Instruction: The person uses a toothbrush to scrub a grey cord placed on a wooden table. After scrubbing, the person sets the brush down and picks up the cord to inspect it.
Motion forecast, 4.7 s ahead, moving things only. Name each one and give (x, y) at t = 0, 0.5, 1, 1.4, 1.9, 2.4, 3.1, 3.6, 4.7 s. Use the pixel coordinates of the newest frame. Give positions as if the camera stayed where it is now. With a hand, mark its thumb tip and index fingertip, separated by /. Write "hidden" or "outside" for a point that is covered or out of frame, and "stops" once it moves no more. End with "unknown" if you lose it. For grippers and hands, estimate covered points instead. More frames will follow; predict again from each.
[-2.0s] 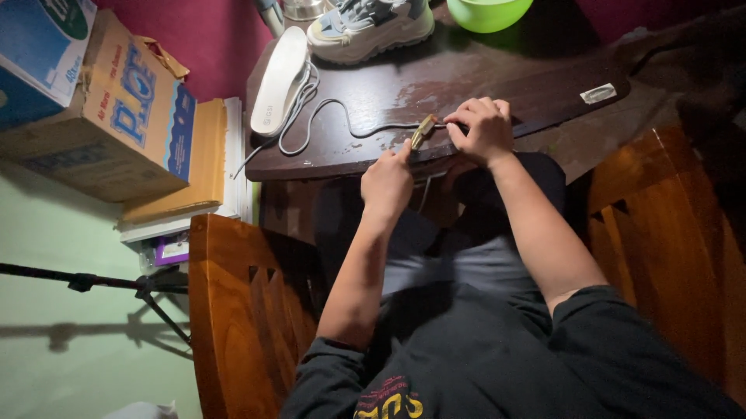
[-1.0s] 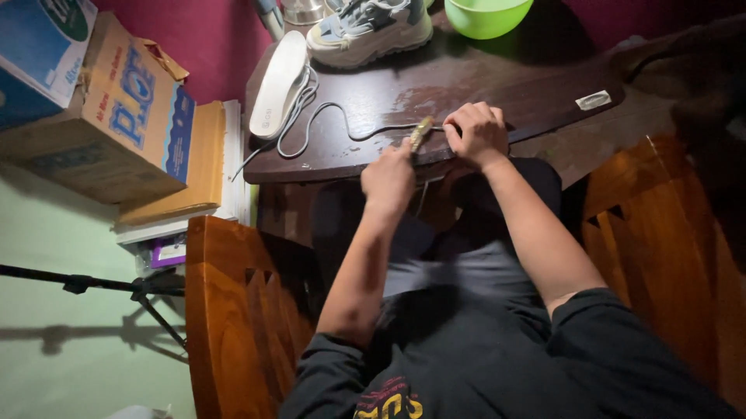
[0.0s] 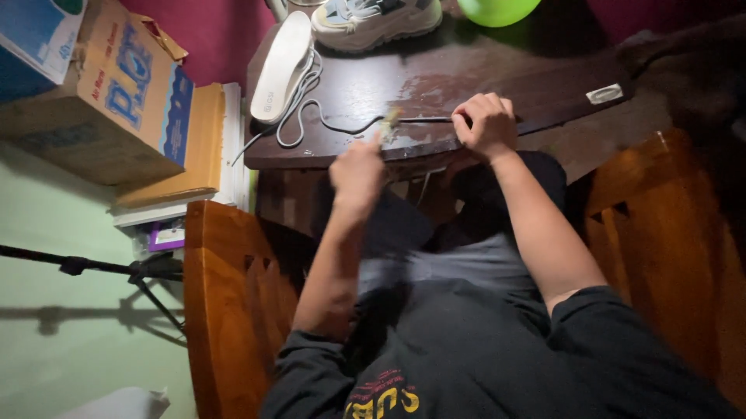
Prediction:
yellow toothbrush: (381, 134) (380, 128) (293, 141) (458, 129) (492, 124) (428, 118) (611, 60) (443, 46) outside
grey shoelace cord: (338, 129) (326, 132) (323, 125) (315, 126) (317, 125) (314, 112) (397, 94) (356, 87) outside
left hand: (368, 154)/(381, 138) (367, 161)/(379, 134) (287, 163)/(292, 144) (446, 164)/(451, 141) (391, 127)/(389, 125) (413, 129)/(403, 133) (296, 136)/(294, 153) (335, 87)/(326, 105) (352, 53)/(344, 69)
right hand: (456, 117)/(459, 115) (456, 114)/(458, 114) (456, 114)/(458, 112) (432, 166)/(428, 163) (468, 130)/(465, 146) (415, 139)/(413, 129) outside/(618, 13) (432, 47)/(435, 42) (454, 25)/(461, 41)

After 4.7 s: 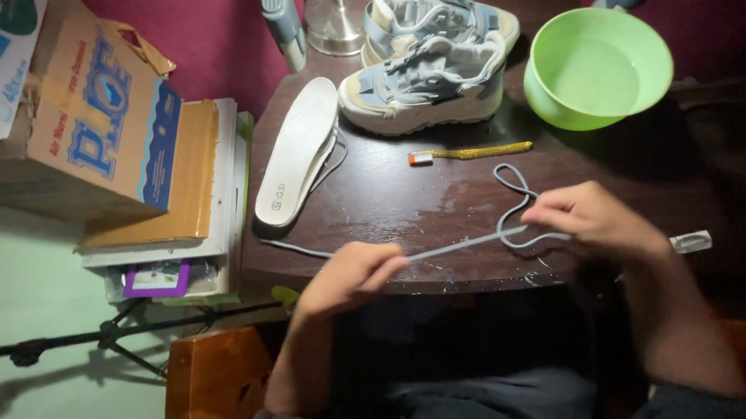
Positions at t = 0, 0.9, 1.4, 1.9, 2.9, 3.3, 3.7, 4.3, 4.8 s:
grey shoelace cord: (478, 241) (520, 183) (514, 209) (494, 247) (415, 307) (400, 273) (354, 244) (402, 275) (371, 258)
left hand: (406, 260)/(392, 270) (358, 265)/(367, 254) (450, 258)/(445, 269) (410, 282)/(414, 287) (409, 313)/(417, 336) (406, 297)/(414, 296) (366, 246)/(390, 258) (409, 294)/(403, 307) (395, 267)/(396, 273)
right hand: (528, 215)/(533, 232) (478, 209)/(477, 229) (473, 286)/(464, 294) (488, 307)/(480, 306) (447, 288)/(443, 282) (430, 303)/(417, 294) (410, 294)/(401, 292) (414, 283)/(409, 261) (394, 269)/(387, 254)

